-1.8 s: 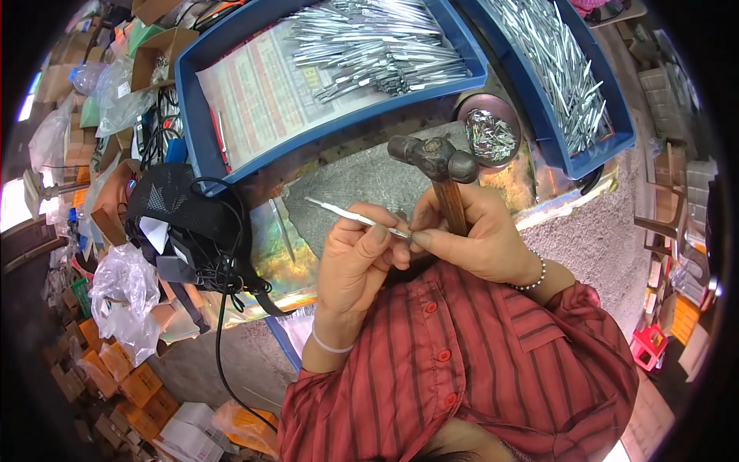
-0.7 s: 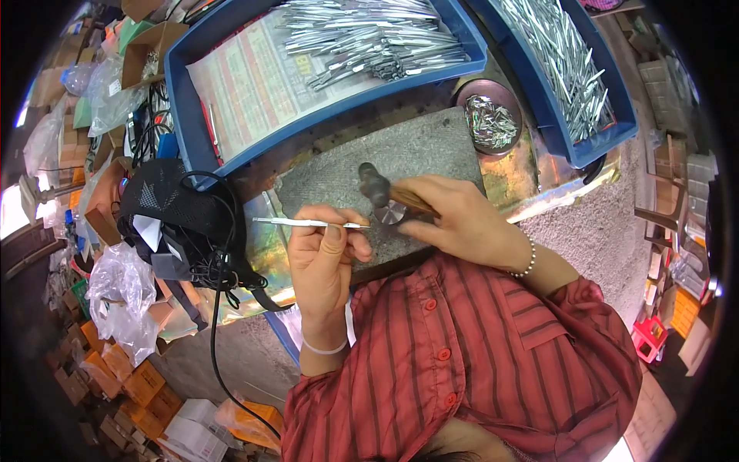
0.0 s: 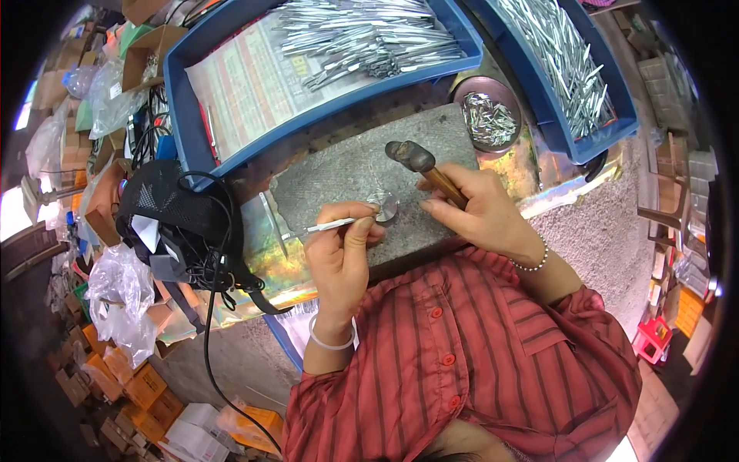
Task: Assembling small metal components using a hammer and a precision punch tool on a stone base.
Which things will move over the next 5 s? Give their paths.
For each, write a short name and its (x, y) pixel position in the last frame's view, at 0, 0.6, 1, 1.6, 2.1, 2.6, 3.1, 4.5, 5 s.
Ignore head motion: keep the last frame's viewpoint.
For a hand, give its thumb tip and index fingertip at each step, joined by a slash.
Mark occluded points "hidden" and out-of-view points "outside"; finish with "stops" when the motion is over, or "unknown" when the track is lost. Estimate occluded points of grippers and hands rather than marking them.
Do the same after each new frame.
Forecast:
ball-peen hammer with wooden handle: (430, 173) (428, 173) (425, 174) (398, 231) (477, 248) (448, 259) (472, 238) (434, 161) (428, 156)
slim silver metal rod: (339, 223) (338, 222) (372, 240) (384, 227) (394, 215) (393, 217) hidden (289, 221) (322, 196)
silver metal reference rod: (536, 162) (536, 162) (536, 162) (536, 162) (536, 162) (536, 162) (536, 162) (536, 162) (526, 185)
left hand: (367, 218)/(367, 213) (368, 218)/(368, 211) (377, 225)/(382, 215) (377, 229)/(385, 220) (386, 217)/(388, 212) (386, 217)/(388, 215) (382, 218)/(389, 212) (318, 223)/(332, 214) (344, 206)/(358, 204)
right hand: (431, 207)/(429, 186) (431, 207)/(428, 188) (432, 208)/(428, 189) (426, 248)/(395, 218) (493, 280)/(477, 224) (479, 283)/(456, 232) (511, 270)/(484, 222) (473, 181)/(465, 149) (524, 155)/(531, 125)

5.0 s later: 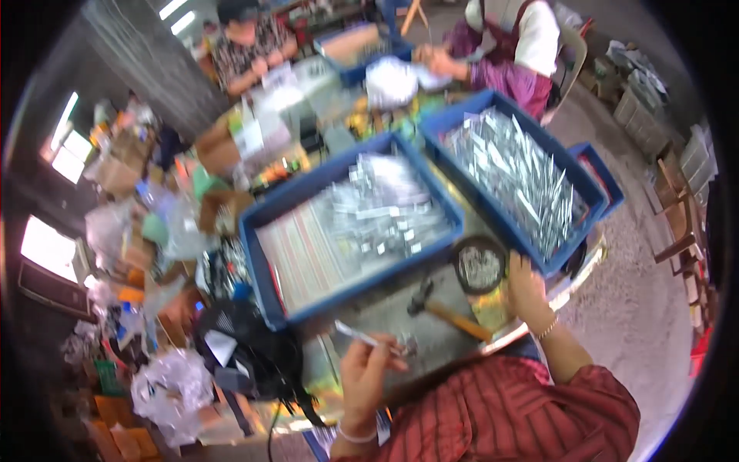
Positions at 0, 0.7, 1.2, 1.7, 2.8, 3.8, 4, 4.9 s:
slim silver metal rod: (367, 338) (414, 347) (424, 351) (432, 342) (433, 344) (466, 351) (475, 347) (423, 352)
silver metal reference rod: (493, 313) (475, 345) (437, 348) (437, 339) (441, 342) (473, 350) (481, 346) (513, 290)
left hand: (381, 344)/(390, 342) (414, 348)/(421, 334) (423, 361)/(418, 344) (423, 359)/(420, 348) (439, 338)/(434, 335) (477, 338)/(469, 343) (483, 341)/(477, 343) (416, 355)/(408, 353)
right hand: (516, 282)/(517, 257) (473, 336)/(468, 332) (434, 348)/(432, 340) (428, 349)/(432, 336) (426, 310)/(434, 312) (465, 311)/(467, 312) (479, 308)/(481, 315) (452, 350)/(442, 336)

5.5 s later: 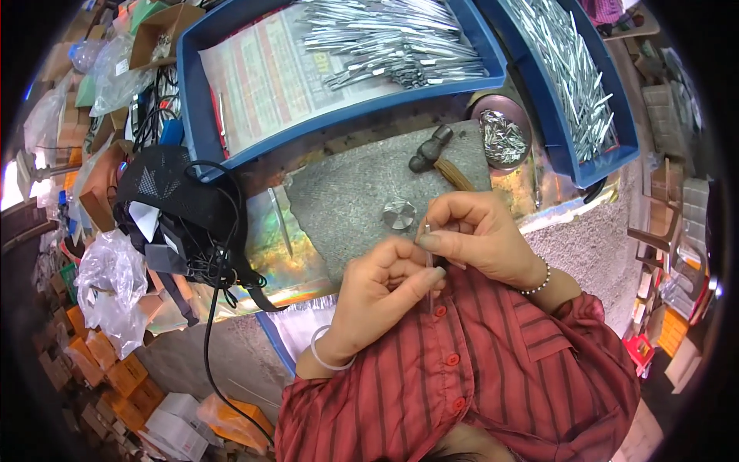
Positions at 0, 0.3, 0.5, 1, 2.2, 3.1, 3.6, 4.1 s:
slim silver metal rod: (430, 267) (423, 262) (423, 258) (428, 240) (432, 250) (426, 257) (343, 264) (265, 206)
left hand: (428, 271)/(425, 264) (424, 264)/(422, 262) (425, 262)/(422, 258) (427, 248)/(429, 240) (435, 251)/(438, 243) (426, 260)/(441, 254) (325, 289)/(333, 255) (282, 225)/(267, 209)
right hand: (428, 241)/(428, 237) (416, 232)/(413, 232) (414, 228)/(411, 227) (418, 211)/(415, 208) (428, 211)/(418, 211) (415, 229)/(425, 224) (406, 239)/(412, 231) (472, 211)/(470, 194)

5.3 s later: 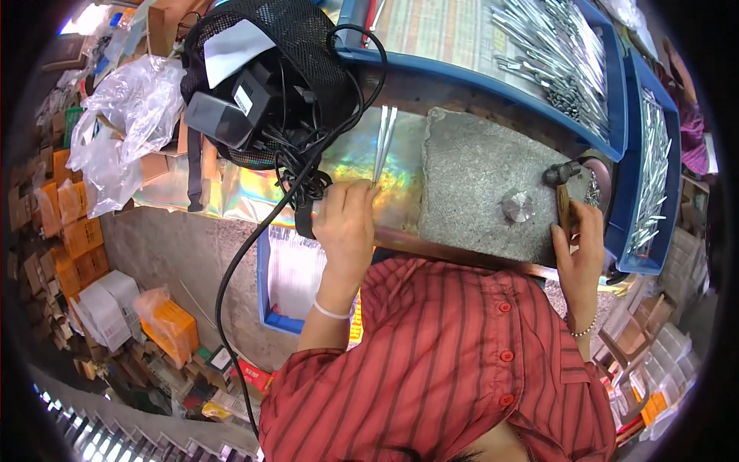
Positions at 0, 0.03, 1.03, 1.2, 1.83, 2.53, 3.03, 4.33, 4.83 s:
ball-peen hammer with wooden handle: (563, 201) (564, 201) (551, 221) (550, 225) (542, 221) (601, 220) (590, 182) (601, 219) (614, 222)
slim silver metal rod: hidden hidden hidden hidden hidden (552, 93) (497, 195) (547, 229) (533, 198)
tiny metal pin: hidden hidden hidden hidden hidden hidden hidden (572, 238) (547, 249)
left hand: (371, 193)/(367, 182) (371, 192)/(367, 182) (513, 23)/(515, 15) (492, 28)/(496, 24) (508, 42)/(503, 35) (527, 87)/(535, 72) (500, 199)/(513, 189) (554, 252)/(564, 239) (539, 214)/(542, 206)
right hand: (566, 228)/(576, 202) (566, 229)/(576, 202) (543, 240)/(540, 229) (545, 243)/(544, 232) (544, 243)/(545, 229) (592, 228)/(591, 222) (590, 200)/(597, 200) (578, 246)/(576, 241) (590, 249)/(592, 239)

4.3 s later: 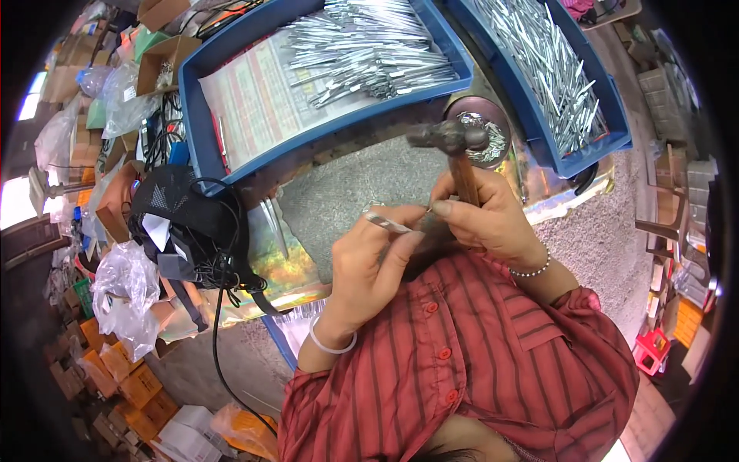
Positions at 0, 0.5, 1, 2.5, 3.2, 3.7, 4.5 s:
ball-peen hammer with wooden handle: (460, 165) (465, 160) (441, 188) (429, 188) (428, 190) (394, 253) (444, 255)
slim silver metal rod: (390, 224) (354, 213) (359, 219) (334, 229) (334, 235) (357, 231) (391, 224)
tiny metal pin: (427, 211) (401, 240) (404, 244) hidden hidden hidden hidden
left hand: (414, 237)/(419, 219) (365, 222)/(375, 209) (369, 230)/(383, 221) (361, 226)/(359, 222) (365, 228)/(366, 223) (379, 241)/(389, 230) (378, 227)/(381, 223)
right hand: (437, 215)/(438, 209) (441, 212)/(443, 199) (418, 251)/(415, 233) (418, 224)/(417, 211) (420, 228)/(417, 213) (397, 264)/(390, 243) (475, 283)/(443, 238)

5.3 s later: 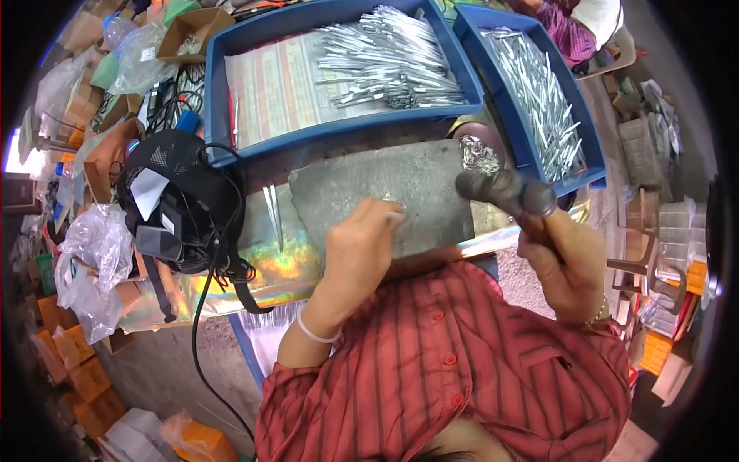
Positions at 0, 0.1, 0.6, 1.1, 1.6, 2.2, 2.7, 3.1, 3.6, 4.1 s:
ball-peen hammer with wooden handle: (520, 210) (498, 198) (444, 181) stops
slim silver metal rod: (395, 216) (342, 205) (339, 188) (369, 210) (448, 208) (441, 202) (441, 204) (443, 209) (441, 210) (446, 219)
silver metal reference rod: hidden hidden hidden hidden (467, 236) (448, 202) (449, 205) (451, 211) (448, 224) (447, 225)
tiny metal pin: hidden hidden (389, 215) (409, 253) hidden hidden hidden hidden hidden hidden
left hand: (393, 219)/(396, 211) (380, 216)/(387, 213) (355, 194)/(360, 179) (387, 210)/(377, 196) (449, 229)/(449, 202) (442, 224)/(440, 216) (444, 225)/(439, 215) (448, 229)/(445, 217) (448, 228)/(439, 226) (462, 197)/(455, 208)
right hand: (525, 256)/(520, 194) (505, 233)/(501, 182) (508, 188)/(511, 164) (515, 200)/(518, 186) (486, 215)/(477, 205) (454, 208)/(452, 193) (450, 207)/(451, 196) (454, 212)/(453, 200) (449, 211)/(450, 204) (448, 167)/(453, 176)

